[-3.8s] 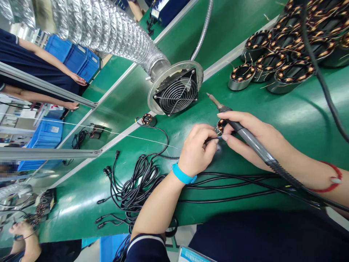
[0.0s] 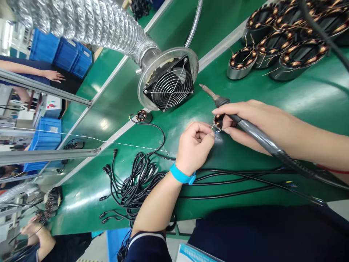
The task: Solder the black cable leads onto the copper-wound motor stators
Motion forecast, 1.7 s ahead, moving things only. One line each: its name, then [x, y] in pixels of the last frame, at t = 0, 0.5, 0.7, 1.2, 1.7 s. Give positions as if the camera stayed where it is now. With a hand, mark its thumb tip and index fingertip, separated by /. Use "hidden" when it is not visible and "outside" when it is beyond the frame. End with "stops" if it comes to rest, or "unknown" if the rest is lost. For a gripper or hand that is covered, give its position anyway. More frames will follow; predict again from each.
gray soldering iron: [245, 126] [243, 130] [245, 129] [244, 133] [248, 135]
copper-wound motor stator: [222, 122] [227, 130] [230, 134] [229, 133] [228, 137]
left hand: [213, 135]/[209, 134] [211, 129]/[200, 135] [228, 135]/[210, 137] [231, 138]/[213, 141] [224, 137]/[220, 145]
right hand: [225, 123]/[211, 115] [222, 131]/[211, 117] [225, 135]/[214, 120] [225, 133]/[214, 124] [227, 128]/[216, 122]

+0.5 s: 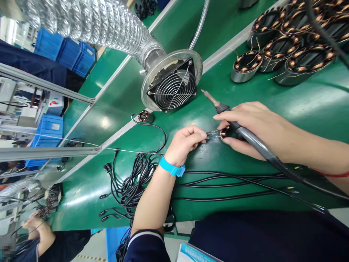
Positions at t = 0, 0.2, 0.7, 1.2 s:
gray soldering iron: [245, 134] [248, 133] [247, 138] [251, 140]
copper-wound motor stator: [229, 133] [232, 138] [231, 136] [230, 140]
left hand: [214, 132]/[202, 138] [231, 139]/[212, 140] [233, 142]/[215, 143] [226, 141]/[222, 149]
right hand: [224, 134]/[214, 120] [227, 138]/[217, 124] [227, 137]/[217, 128] [230, 132]/[219, 126]

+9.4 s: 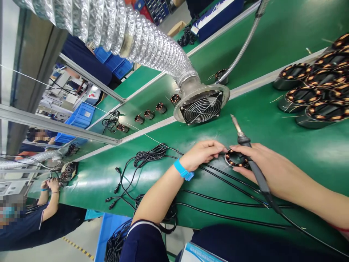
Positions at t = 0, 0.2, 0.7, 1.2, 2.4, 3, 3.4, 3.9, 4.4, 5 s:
gray soldering iron: [250, 158] [251, 158] [253, 161] [256, 160] [279, 165] [270, 169] [269, 160] [284, 169] [278, 170] [277, 167]
copper-wound motor stator: [236, 158] [237, 158] [238, 158] [240, 157] [243, 151] stops
thin silver solder wire: [156, 141] [155, 145] [157, 147] [158, 144] [159, 145] [161, 142] [162, 146] stops
left hand: [228, 148]/[224, 153] [224, 155]/[218, 160] [234, 171]/[221, 168] [232, 166]/[231, 171] [231, 174]/[230, 180] [238, 176]/[231, 186] [236, 163]/[229, 166] [221, 154]/[220, 157] [222, 152]/[221, 156] [222, 152]/[221, 156]
right hand: [235, 165]/[231, 150] [236, 165]/[231, 150] [237, 163]/[233, 150] [243, 161]/[231, 148] [248, 167]/[242, 150] [243, 168]/[240, 152] [247, 158]/[243, 143] [275, 172]/[270, 166] [270, 171]/[266, 165] [272, 170]/[270, 166]

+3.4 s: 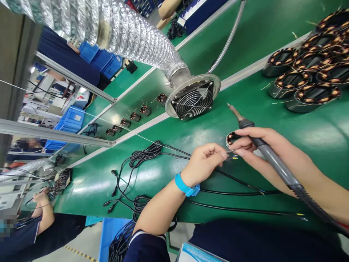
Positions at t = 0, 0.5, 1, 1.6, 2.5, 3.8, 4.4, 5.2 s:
gray soldering iron: [263, 147] [277, 155] [272, 156] [270, 153] [257, 147] [289, 167] [281, 168] [272, 154]
left hand: [231, 153]/[224, 158] [215, 146]/[214, 149] [216, 144]/[215, 148] [217, 144]/[216, 148] [217, 142]/[216, 147] [223, 148]/[222, 153] stops
right hand: [241, 147]/[236, 132] [269, 159]/[264, 154] [264, 158]/[260, 153] [267, 157]/[264, 153] [234, 142]/[225, 128] [282, 172]/[278, 167] [275, 171]/[271, 168] [250, 151]/[238, 135]

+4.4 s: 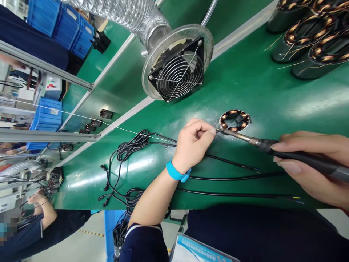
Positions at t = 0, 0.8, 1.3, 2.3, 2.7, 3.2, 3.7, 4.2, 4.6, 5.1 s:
gray soldering iron: [286, 152] [279, 136] [264, 133] [274, 135] [279, 136] [248, 133] [256, 132] [257, 134] [252, 131] [293, 138]
copper-wound motor stator: [234, 121] [232, 122] [231, 123] [233, 122] [232, 122] [227, 123] [229, 124] [229, 124] [229, 123] [234, 122]
black power cable: [133, 145] [132, 146] [130, 147] [132, 145] [132, 146] [129, 149] [127, 150] [128, 150] [130, 148] [132, 146]
thin silver solder wire: [141, 134] [140, 134] [137, 133] [139, 134] [138, 134] [136, 134] [138, 125] [137, 133] [137, 133] [140, 134]
left hand: [214, 130]/[214, 137] [216, 130]/[215, 137] [215, 130]/[213, 136] [216, 130]/[214, 136] [216, 129]/[214, 135] [218, 130]/[217, 136] [223, 137]/[223, 131] [217, 136]/[217, 140] [215, 135]/[214, 138] [220, 138]/[219, 142]
right hand: [279, 157]/[271, 152] [249, 135]/[234, 115] [239, 129]/[228, 113] unknown

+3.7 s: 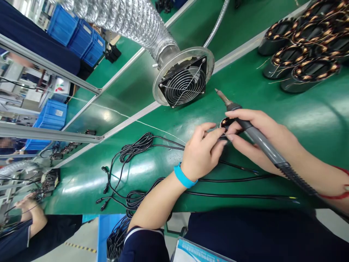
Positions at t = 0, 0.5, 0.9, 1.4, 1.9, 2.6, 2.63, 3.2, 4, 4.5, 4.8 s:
gray soldering iron: [252, 133] [253, 136] [249, 133] [282, 138] [287, 163] [287, 160] [287, 160] [269, 132] [246, 130] [251, 128] [245, 132]
copper-wound motor stator: [229, 127] [229, 128] [228, 127] [233, 126] [233, 126] [233, 126] [233, 126] [233, 128] [229, 127] [233, 125] [236, 132]
black power cable: [136, 148] [137, 148] [138, 146] [141, 145] [145, 144] [145, 145] [145, 145] [146, 145] [153, 142] stops
thin silver solder wire: [147, 125] [145, 133] [145, 133] [148, 134] [151, 137] [152, 137] [152, 136] [153, 136] [155, 135] [147, 143] [142, 138]
left hand: [224, 138]/[224, 134] [219, 138]/[218, 142] [217, 138]/[216, 140] [221, 140]/[220, 144] [221, 141]/[219, 143] [221, 141]/[219, 142] [221, 141]/[219, 142] [222, 140]/[220, 142] [217, 134]/[217, 136] [221, 134]/[213, 136] [218, 131]/[212, 136]
right hand: [230, 132]/[224, 115] [237, 132]/[222, 121] [230, 132]/[218, 120] [271, 145]/[265, 130] [285, 172]/[273, 163] [283, 169]/[274, 162] [283, 169]/[272, 162] [251, 134]/[232, 121] [228, 127]/[215, 117] [237, 128]/[222, 114] [234, 133]/[221, 119]

